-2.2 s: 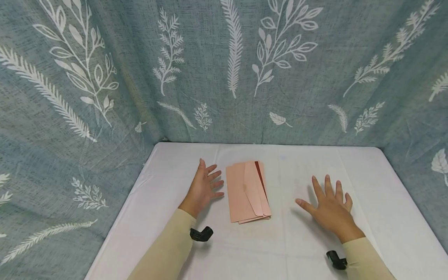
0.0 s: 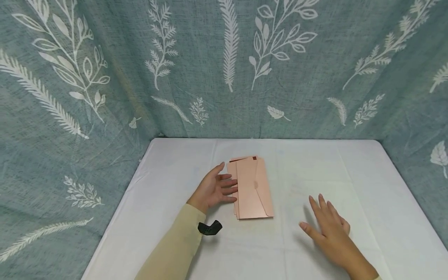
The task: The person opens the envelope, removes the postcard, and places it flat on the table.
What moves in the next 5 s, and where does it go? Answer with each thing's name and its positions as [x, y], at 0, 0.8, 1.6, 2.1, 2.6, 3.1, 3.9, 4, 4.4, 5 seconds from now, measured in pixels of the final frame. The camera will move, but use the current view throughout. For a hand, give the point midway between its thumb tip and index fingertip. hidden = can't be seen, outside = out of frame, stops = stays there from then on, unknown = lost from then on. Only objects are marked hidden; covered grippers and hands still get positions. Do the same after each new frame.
pink envelope: [254, 187] [259, 188] [266, 188] [267, 188] [269, 192] [274, 212] [276, 246] [274, 242] stops
left hand: [219, 169] [232, 176] [241, 180] [243, 181] [242, 185] [247, 201] [250, 231] [248, 230] [248, 225] [264, 246]
right hand: [293, 207] [297, 209] [299, 210] stops

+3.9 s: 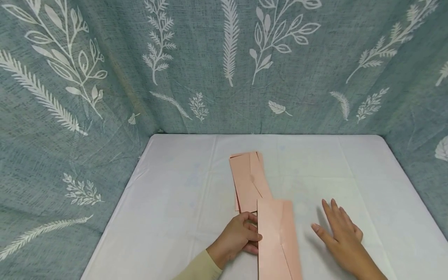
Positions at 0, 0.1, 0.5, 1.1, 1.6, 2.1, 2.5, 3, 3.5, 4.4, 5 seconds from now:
pink envelope: [278, 241] [276, 237] [275, 236] [276, 235] [274, 229] [272, 224] stops
left hand: [251, 227] [250, 226] [249, 221] [265, 242] [262, 232] unknown

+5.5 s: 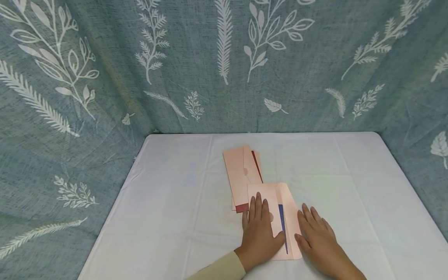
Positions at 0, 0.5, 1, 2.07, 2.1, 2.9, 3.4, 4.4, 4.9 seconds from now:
blue postcard with white text: [282, 221] [282, 221] [282, 221] [282, 221] [282, 221] [282, 221] [282, 221] [282, 221] [280, 211]
left hand: [264, 212] [265, 211] [274, 218] [274, 227] stops

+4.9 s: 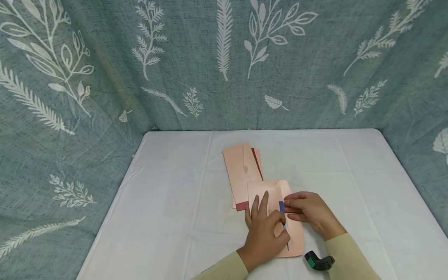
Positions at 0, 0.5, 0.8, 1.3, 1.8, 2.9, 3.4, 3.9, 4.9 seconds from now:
blue postcard with white text: [282, 212] [283, 213] [283, 214] [287, 221] [289, 221] [298, 212] [305, 209] [314, 205] [323, 196]
right hand: [274, 199] [272, 202] [272, 202] [276, 198] [281, 196] [297, 188] [304, 187] [312, 185] [324, 176]

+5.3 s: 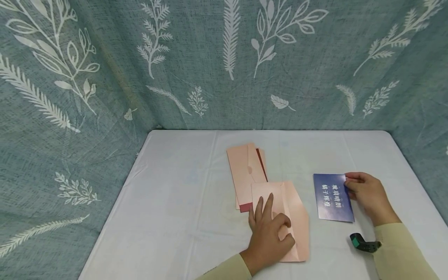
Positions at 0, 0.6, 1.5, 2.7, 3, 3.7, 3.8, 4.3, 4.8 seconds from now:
left hand: [276, 229] [277, 229] [277, 229] [276, 220] [267, 202] [221, 180] [217, 179] [212, 178] [214, 176]
right hand: [333, 177] [338, 176] [301, 197] [286, 218] unknown

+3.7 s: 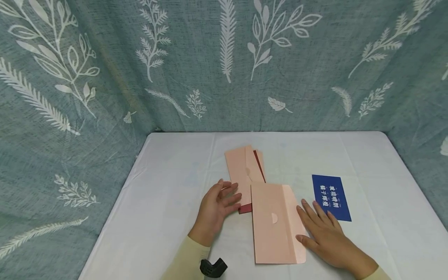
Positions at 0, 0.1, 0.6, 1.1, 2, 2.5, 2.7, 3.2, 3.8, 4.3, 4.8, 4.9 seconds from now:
pink envelope: [245, 175] [245, 175] [245, 175] [247, 173] [252, 173] [253, 172] [252, 172] [244, 168] [229, 158] [238, 160] [261, 181] [263, 185]
left hand: [219, 181] [215, 180] [211, 179] [213, 178] [230, 178] [232, 181] [232, 181] [226, 179] [214, 173] [221, 174] [238, 192] [241, 196]

